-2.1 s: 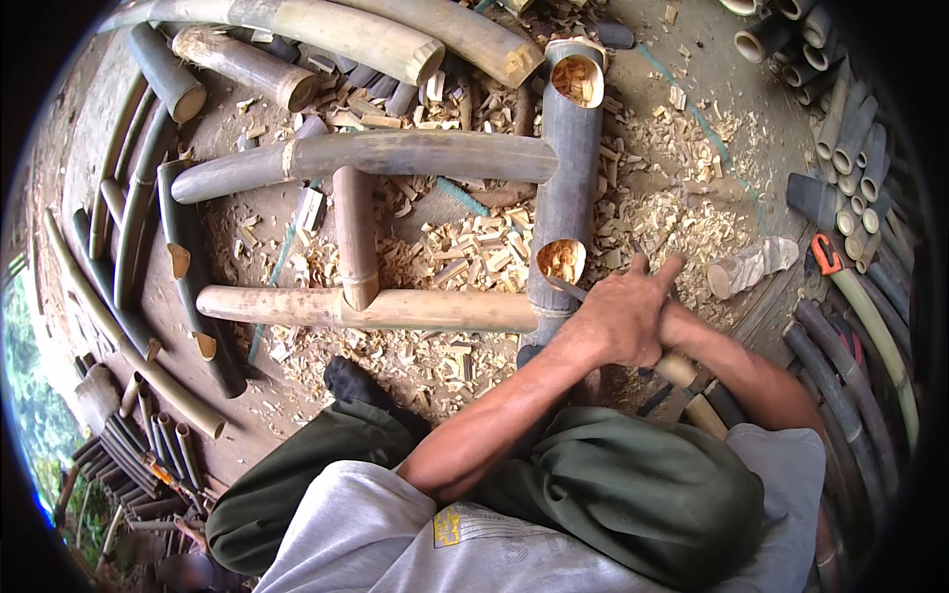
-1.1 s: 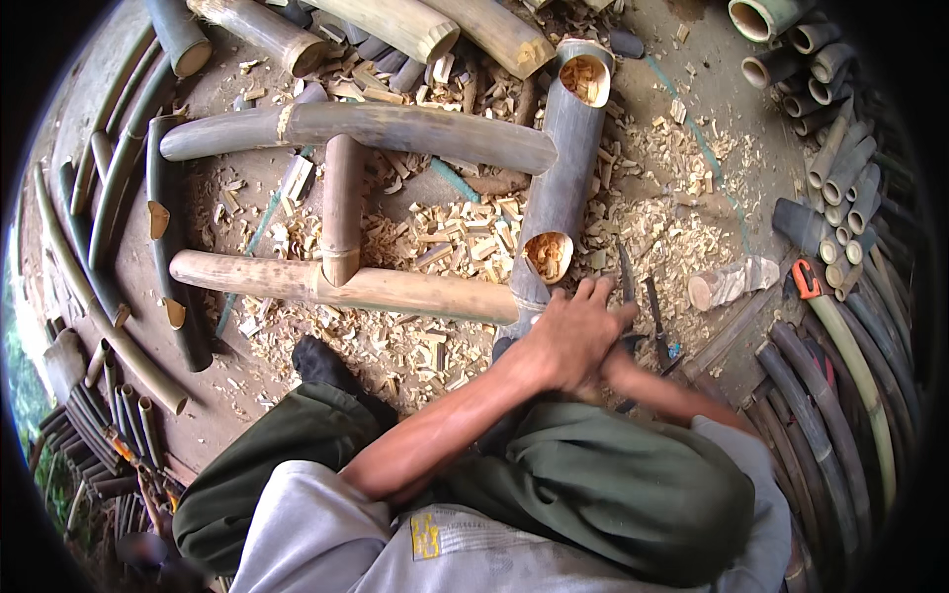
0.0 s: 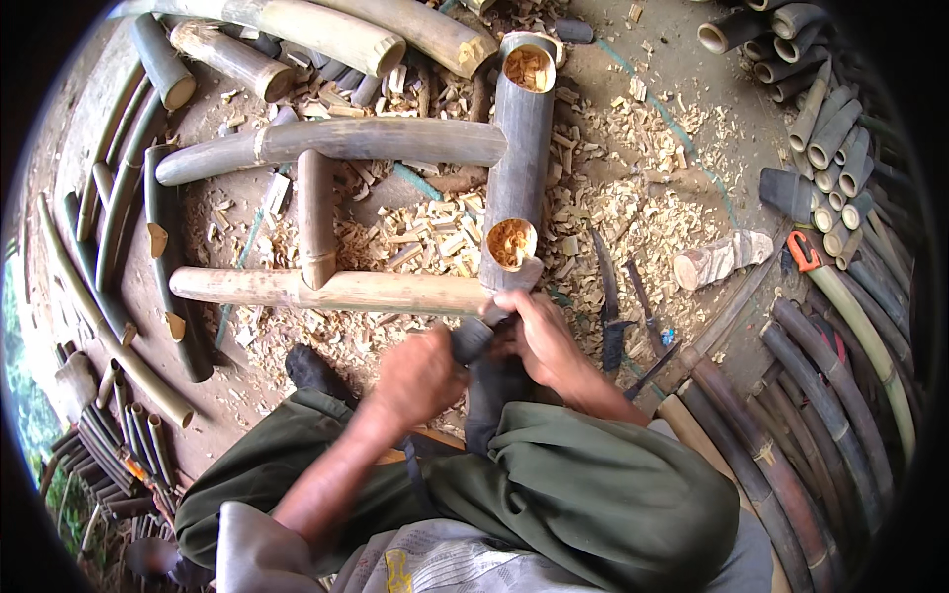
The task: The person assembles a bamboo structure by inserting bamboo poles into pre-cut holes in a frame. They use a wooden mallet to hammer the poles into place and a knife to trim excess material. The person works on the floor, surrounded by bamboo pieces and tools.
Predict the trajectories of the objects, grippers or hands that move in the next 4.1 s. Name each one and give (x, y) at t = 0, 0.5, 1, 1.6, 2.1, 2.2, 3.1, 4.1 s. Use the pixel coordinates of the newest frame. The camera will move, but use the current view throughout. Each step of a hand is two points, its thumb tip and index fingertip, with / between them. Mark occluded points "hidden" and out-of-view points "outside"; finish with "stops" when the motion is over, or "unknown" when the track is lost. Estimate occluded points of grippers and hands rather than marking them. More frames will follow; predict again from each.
curved knife with wooden handle: (473, 338) (601, 254) (584, 246) (586, 230) (575, 201) (577, 214) (570, 329) (564, 329)
left hand: (461, 373)/(438, 349) (526, 228)/(476, 190) (517, 197)/(461, 171) (493, 199)/(456, 176) (478, 201)/(459, 189) (472, 203)/(451, 192) (512, 289)/(438, 250) (514, 275)/(448, 252)
right hand: (502, 301)/(484, 312) (594, 270)/(603, 238) (593, 261)/(584, 235) (595, 234)/(579, 220) (588, 211)/(566, 199) (594, 227)/(572, 203) (555, 302)/(540, 303) (547, 299)/(534, 296)

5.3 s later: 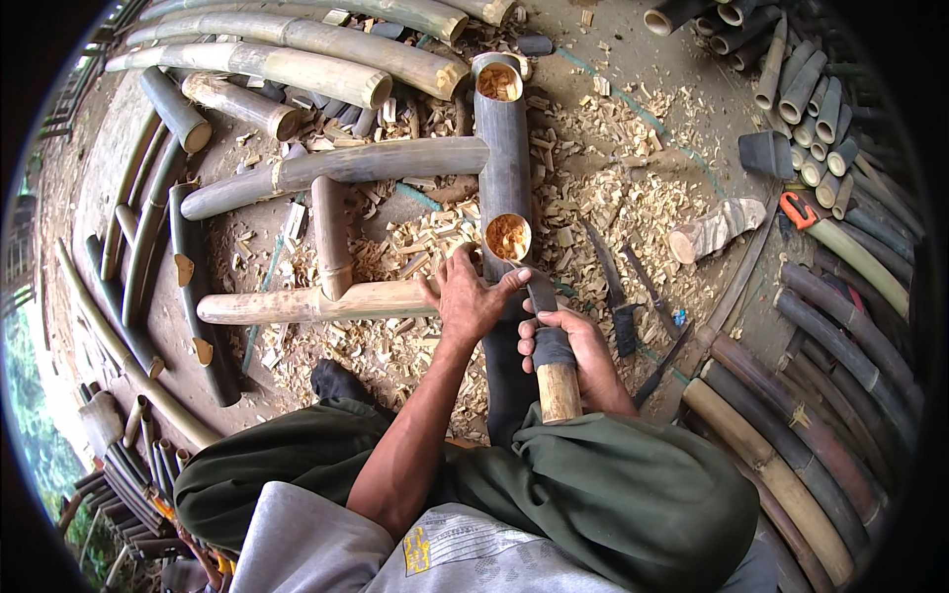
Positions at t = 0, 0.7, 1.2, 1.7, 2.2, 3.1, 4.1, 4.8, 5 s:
curved knife with wooden handle: (550, 338) (568, 325) (585, 304) (596, 163) (594, 170) (599, 179) (647, 175) (691, 207) (691, 207)
chisel with wooden handle: (651, 291) (651, 291) (651, 291) (651, 291) (651, 291) (651, 291) (651, 291) (593, 336) (570, 251)
left hand: (531, 273)/(466, 249) (543, 264)/(470, 253) (516, 234)/(464, 236) (504, 201)/(469, 213) (528, 205)/(474, 215) (535, 216)/(472, 207) (527, 227)/(513, 229) (610, 357)/(644, 331) (618, 278)/(619, 263)
right hand: (547, 312)/(529, 305) (563, 304)/(545, 295) (588, 295)/(566, 276) (587, 188)/(574, 176) (582, 194)/(577, 178) (591, 199)/(572, 188) (643, 176)/(651, 165) (651, 355)/(623, 387) (579, 380)/(598, 364)

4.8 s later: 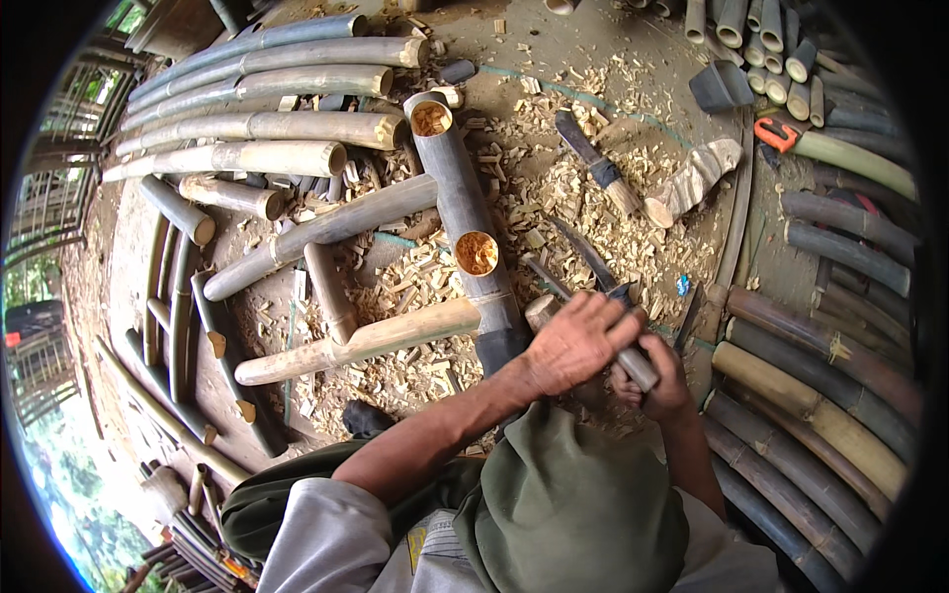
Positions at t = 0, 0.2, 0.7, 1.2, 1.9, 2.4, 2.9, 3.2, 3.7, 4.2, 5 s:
chisel with wooden handle: (596, 326) (552, 250) (539, 189) (528, 216) (489, 235) (540, 257) (513, 260) (500, 230) (474, 176) (452, 211) (419, 268)
wooden club mallet: (552, 323) (573, 352) (624, 311) (638, 175) (537, 195) (698, 278) (659, 230) (499, 263) (567, 190) (462, 207) (540, 245)
left hand: (603, 341)/(630, 307) (582, 262)/(581, 247) (577, 210)/(553, 217) (563, 234)/(544, 234) (521, 235)/(528, 224) (572, 257)/(560, 254) (542, 261)/(535, 252) (512, 276)/(503, 249) (506, 178)/(505, 186) (486, 240)/(493, 208) (427, 229)/(445, 243)
right hand: (646, 329)/(626, 369) (590, 373)/(612, 353) (631, 365)/(616, 347) (636, 270)/(662, 224) (583, 292)/(617, 210) (675, 333)/(693, 285) (609, 327)/(659, 253) (548, 359)/(583, 250) (578, 296)/(604, 211) (533, 294)/(540, 177) (576, 289)/(582, 228)

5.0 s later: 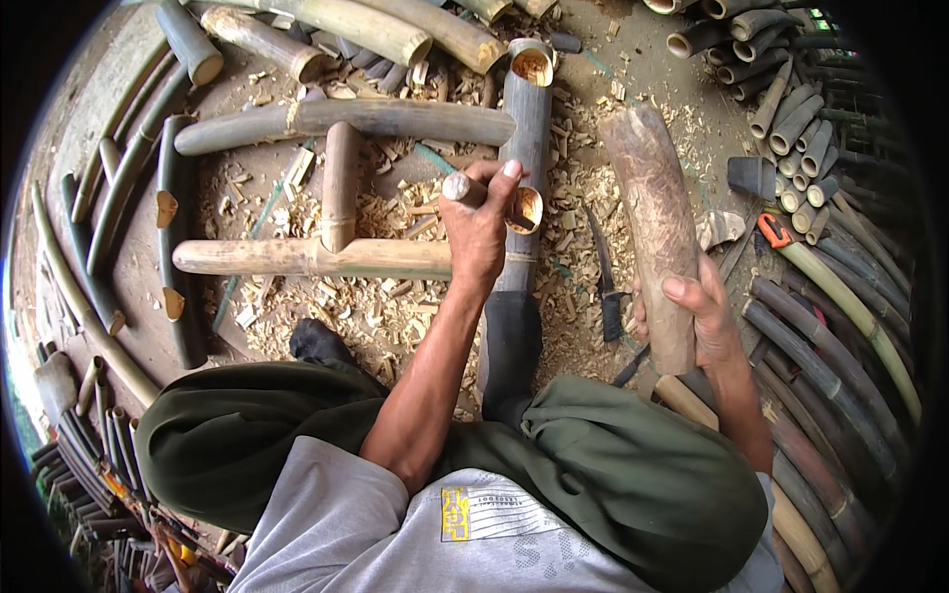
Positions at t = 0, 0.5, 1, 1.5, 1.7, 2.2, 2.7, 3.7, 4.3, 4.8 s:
chisel with wooden handle: (480, 200) (495, 199) (495, 189) (506, 186) (503, 182) (496, 172) (489, 162) (504, 158) (603, 200) (570, 189)
wooden club mallet: (657, 237) (612, 134) (575, 128) (458, 163) (440, 162) (522, 173) (583, 161) (583, 128) (588, 154) (609, 169)
left hand: (520, 166)/(521, 188) (503, 165)/(504, 192) (505, 163)/(519, 186) (518, 169)/(520, 171) (523, 176)/(520, 165) (577, 194)/(567, 169) (532, 152)/(538, 159) (509, 136)/(513, 147) (617, 204)/(615, 196) (582, 172)/(578, 177)
right hand: (670, 286)/(657, 236) (621, 220)/(651, 117) (505, 152)/(573, 48) (547, 197)/(449, 102) (551, 223)/(476, 121) (601, 249)/(559, 123) (621, 261)/(632, 132) (612, 243)/(638, 95) (626, 231)/(636, 121) (616, 252)/(658, 163)

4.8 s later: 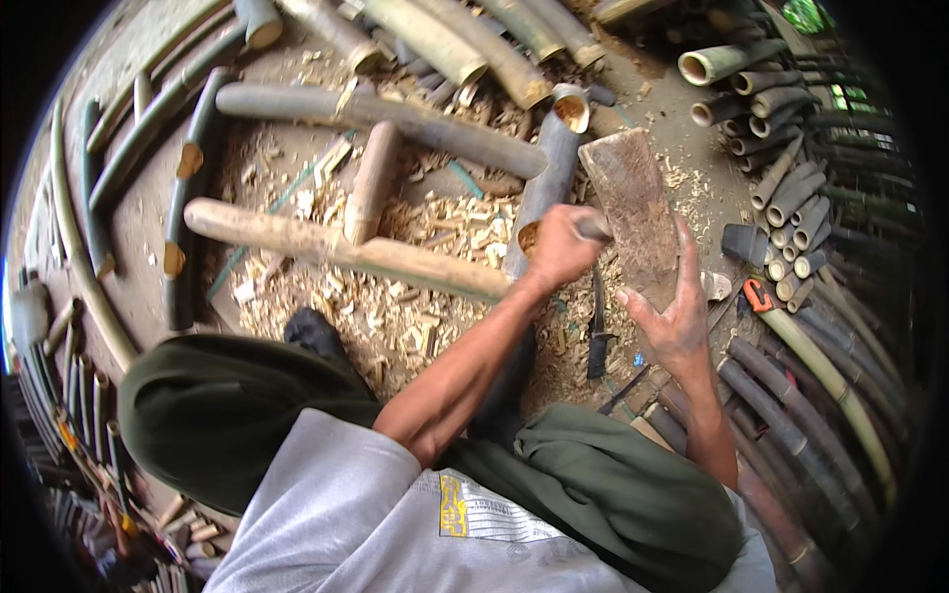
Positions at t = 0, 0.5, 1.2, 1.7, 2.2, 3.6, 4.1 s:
chisel with wooden handle: (572, 230) (492, 169) (672, 314) stops
wooden club mallet: (635, 219) (564, 346) (562, 329) stops
long pale bamboo pole: (408, 27) (408, 27) (408, 27) (408, 27) outside hidden hidden
left hand: (606, 217)/(600, 221) (631, 223)/(647, 210) (552, 215)/(572, 229) (431, 161)/(466, 151) (393, 195)/(357, 169) (655, 204)/(620, 154) unknown
right hand: (627, 293)/(676, 221) (557, 367)/(611, 338) (659, 290)/(671, 272) (573, 202)/(587, 183) (449, 86)/(476, 46) (568, 408)/(600, 384) (538, 266)/(550, 219)

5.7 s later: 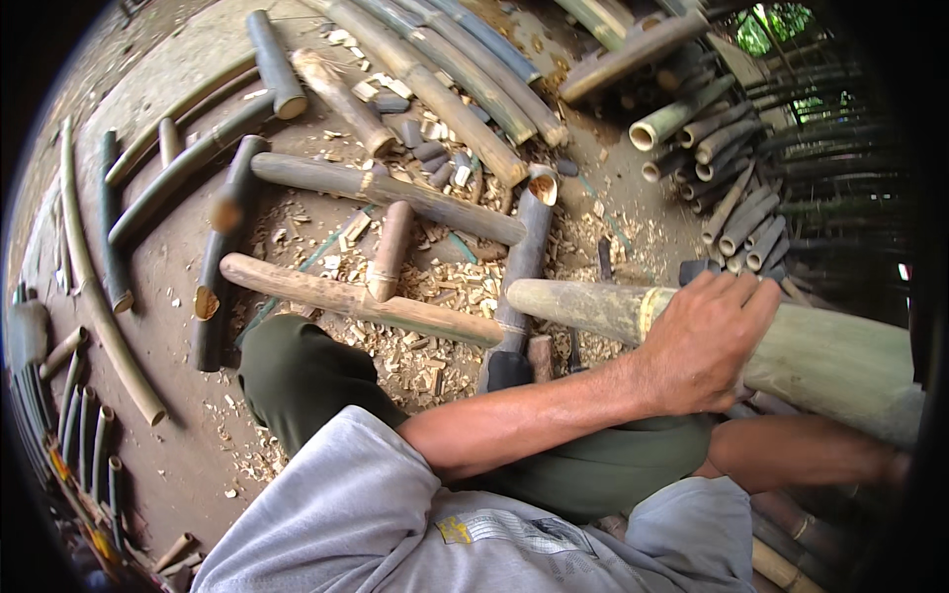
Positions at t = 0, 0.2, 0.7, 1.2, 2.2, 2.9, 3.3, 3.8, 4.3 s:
long pale bamboo pole: (771, 348) (777, 358) (701, 320) (834, 317) (716, 308) (495, 143) (460, 145) (522, 201) (429, 156)
left hand: (735, 360)/(761, 305) (727, 367)/(754, 314) (781, 338)/(772, 304) (763, 356)/(786, 206) (685, 349)/(703, 245) (668, 282)/(639, 169) (673, 288)/(632, 156) (769, 267)/(643, 68) (578, 278)/(572, 267)

